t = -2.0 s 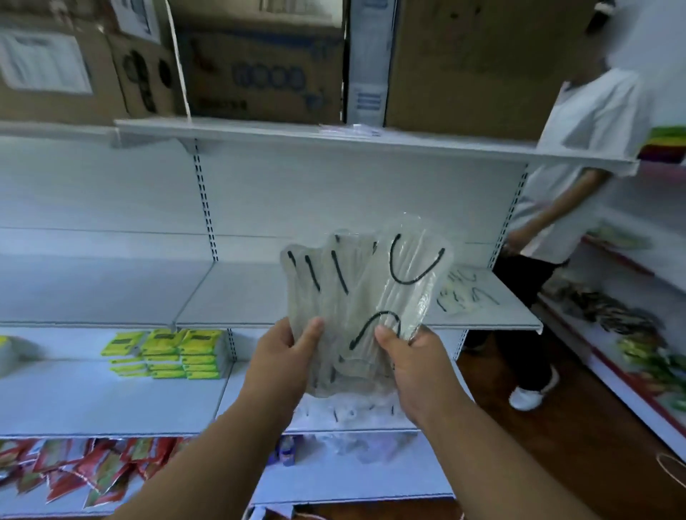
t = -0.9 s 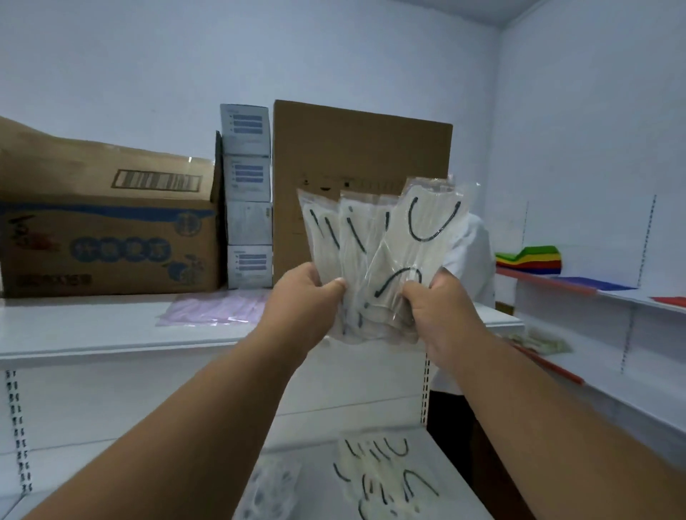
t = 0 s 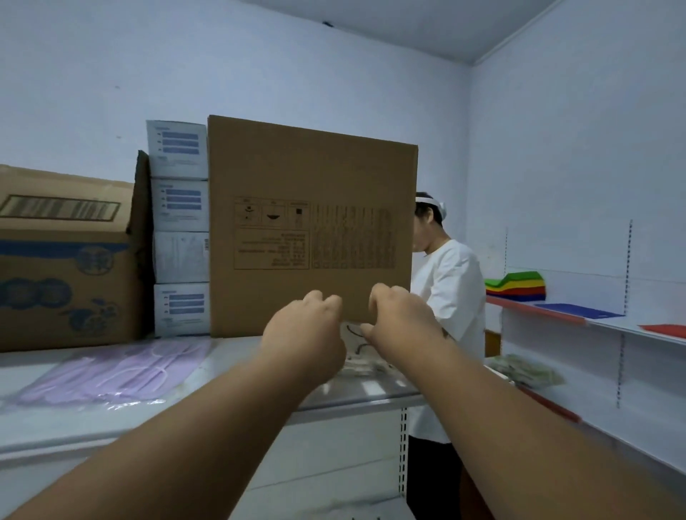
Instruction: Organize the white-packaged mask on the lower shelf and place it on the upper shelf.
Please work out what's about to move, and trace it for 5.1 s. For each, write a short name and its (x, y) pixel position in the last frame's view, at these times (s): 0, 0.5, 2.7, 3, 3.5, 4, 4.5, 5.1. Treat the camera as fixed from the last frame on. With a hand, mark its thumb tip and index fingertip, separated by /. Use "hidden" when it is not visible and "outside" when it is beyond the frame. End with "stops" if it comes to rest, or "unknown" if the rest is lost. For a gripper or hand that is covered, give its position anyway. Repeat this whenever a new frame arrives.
left hand: (334, 330)/(337, 316) outside unknown
right hand: (361, 321)/(373, 309) outside outside outside outside outside outside outside

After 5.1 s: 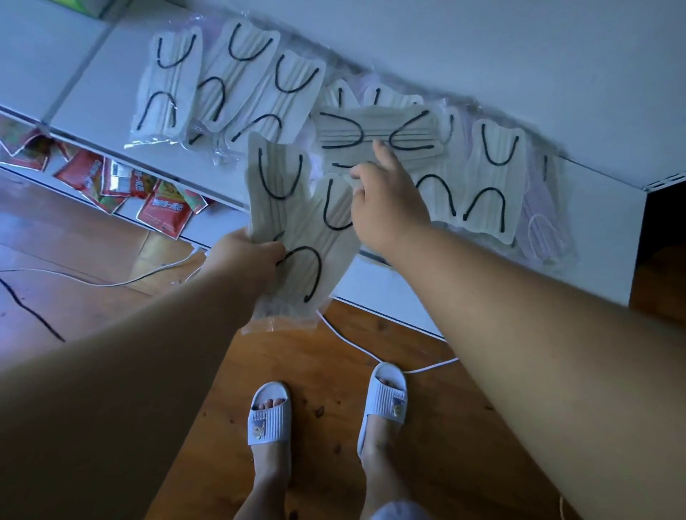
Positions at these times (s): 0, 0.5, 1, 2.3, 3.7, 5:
bunch of white packaged masks: (298, 231) (271, 229) (284, 234) (275, 234) hidden hidden
left hand: (285, 248)/(282, 247) (255, 245)/(251, 246) (270, 260)/(269, 254) (272, 260)/(264, 263) unknown
right hand: (366, 188)/(355, 178) (364, 194)/(360, 151) (376, 173)/(373, 166) (348, 241)/(334, 236) unknown

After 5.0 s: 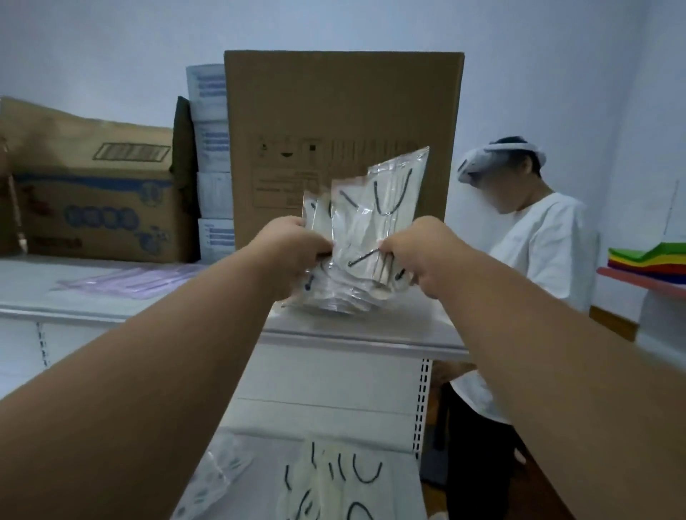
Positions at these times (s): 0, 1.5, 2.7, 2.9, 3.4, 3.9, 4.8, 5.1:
left hand: (332, 250)/(326, 247) outside outside outside outside outside outside outside
right hand: (384, 248)/(389, 247) outside outside outside outside outside outside outside

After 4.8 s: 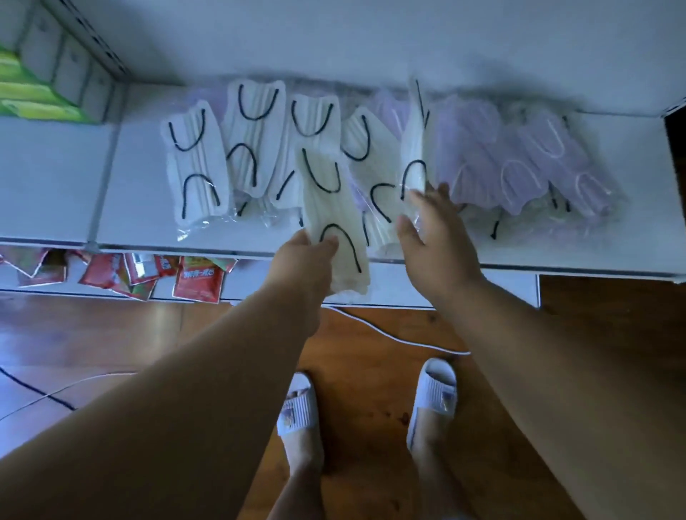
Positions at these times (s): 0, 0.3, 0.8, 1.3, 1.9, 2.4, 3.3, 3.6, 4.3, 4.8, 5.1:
bunch of white packaged masks: (332, 218) (322, 211) (315, 227) (301, 215) (177, 205) (186, 193) (106, 203) (133, 202) (103, 192) outside outside
left hand: (332, 227)/(335, 234) (326, 227)/(321, 226) (308, 238)/(308, 237) (297, 226)/(295, 224) (177, 225)/(176, 232) (184, 209)/(190, 217) (106, 218)/(109, 217) (139, 209)/(139, 216) (118, 213)/(106, 204) outside outside
right hand: (402, 215)/(407, 201) (360, 239)/(356, 223) (375, 241)/(381, 204) (350, 218)/(357, 200) (261, 222)/(282, 187) (242, 216)/(271, 191) (205, 213)/(213, 195) (176, 227)/(175, 229) (118, 247)/(139, 229) outside outside

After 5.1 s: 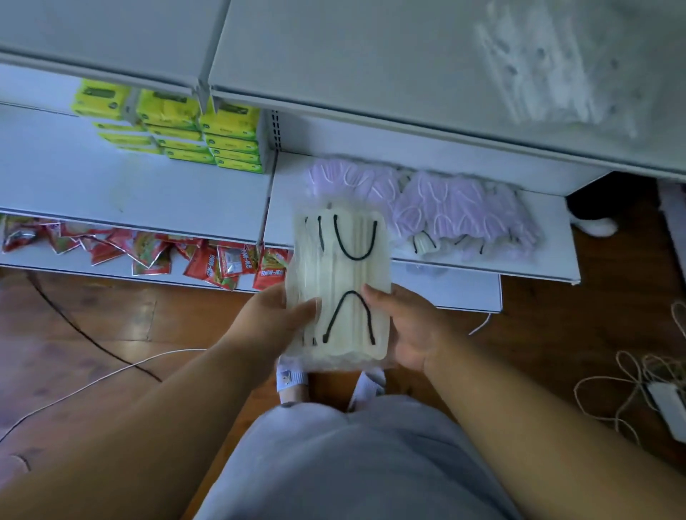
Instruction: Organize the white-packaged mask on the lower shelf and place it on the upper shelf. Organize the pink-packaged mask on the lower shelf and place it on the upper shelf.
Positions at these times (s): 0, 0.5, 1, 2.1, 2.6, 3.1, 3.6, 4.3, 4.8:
bunch of white packaged masks: (343, 282) (512, 343) outside outside outside outside outside hidden hidden
left hand: (318, 303)/(318, 300) (512, 363)/(487, 350) outside outside outside (638, 248)/(649, 211) (527, 323)/(528, 295) (534, 292)/(530, 273) (523, 277)/(519, 264)
right hand: (359, 292)/(348, 291) (534, 348)/(521, 336) outside outside outside outside (601, 279)/(604, 276) (541, 267)/(537, 251) (527, 247)/(529, 249)

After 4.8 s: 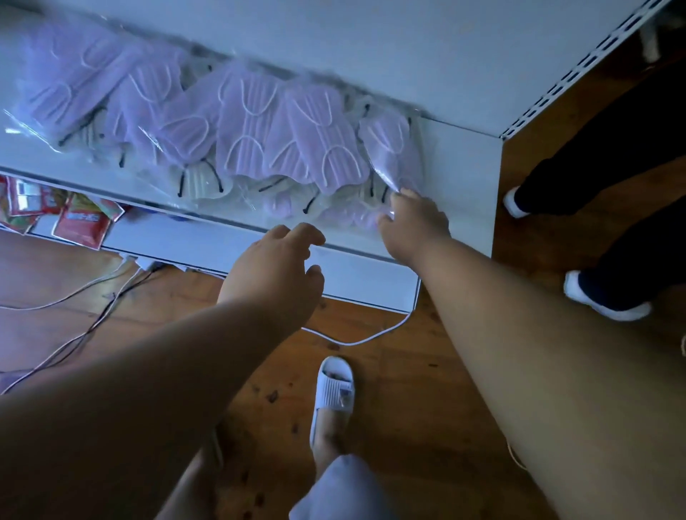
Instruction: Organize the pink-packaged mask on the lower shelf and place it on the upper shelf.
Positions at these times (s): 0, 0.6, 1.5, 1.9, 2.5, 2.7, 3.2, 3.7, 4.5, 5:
bunch of pink packaged masks: (391, 152) (243, 198) (174, 168) (168, 172) (114, 162) (91, 144) (42, 151) (21, 135) outside outside
left hand: (314, 259)/(321, 233) (237, 218)/(238, 195) (160, 182)/(147, 110) (168, 164)/(187, 177) (103, 169)/(130, 142) (90, 112)/(108, 155) (22, 162)/(60, 132) (22, 140)/(21, 145) (7, 142)/(0, 116) outside/(7, 139)
right hand: (387, 210)/(395, 215) (322, 196)/(310, 171) (248, 190)/(249, 154) (237, 175)/(256, 163) (221, 168)/(252, 157) (102, 163)/(120, 152) (153, 164)/(187, 142) (79, 151)/(112, 142) outside/(23, 163) (109, 133)/(153, 128)

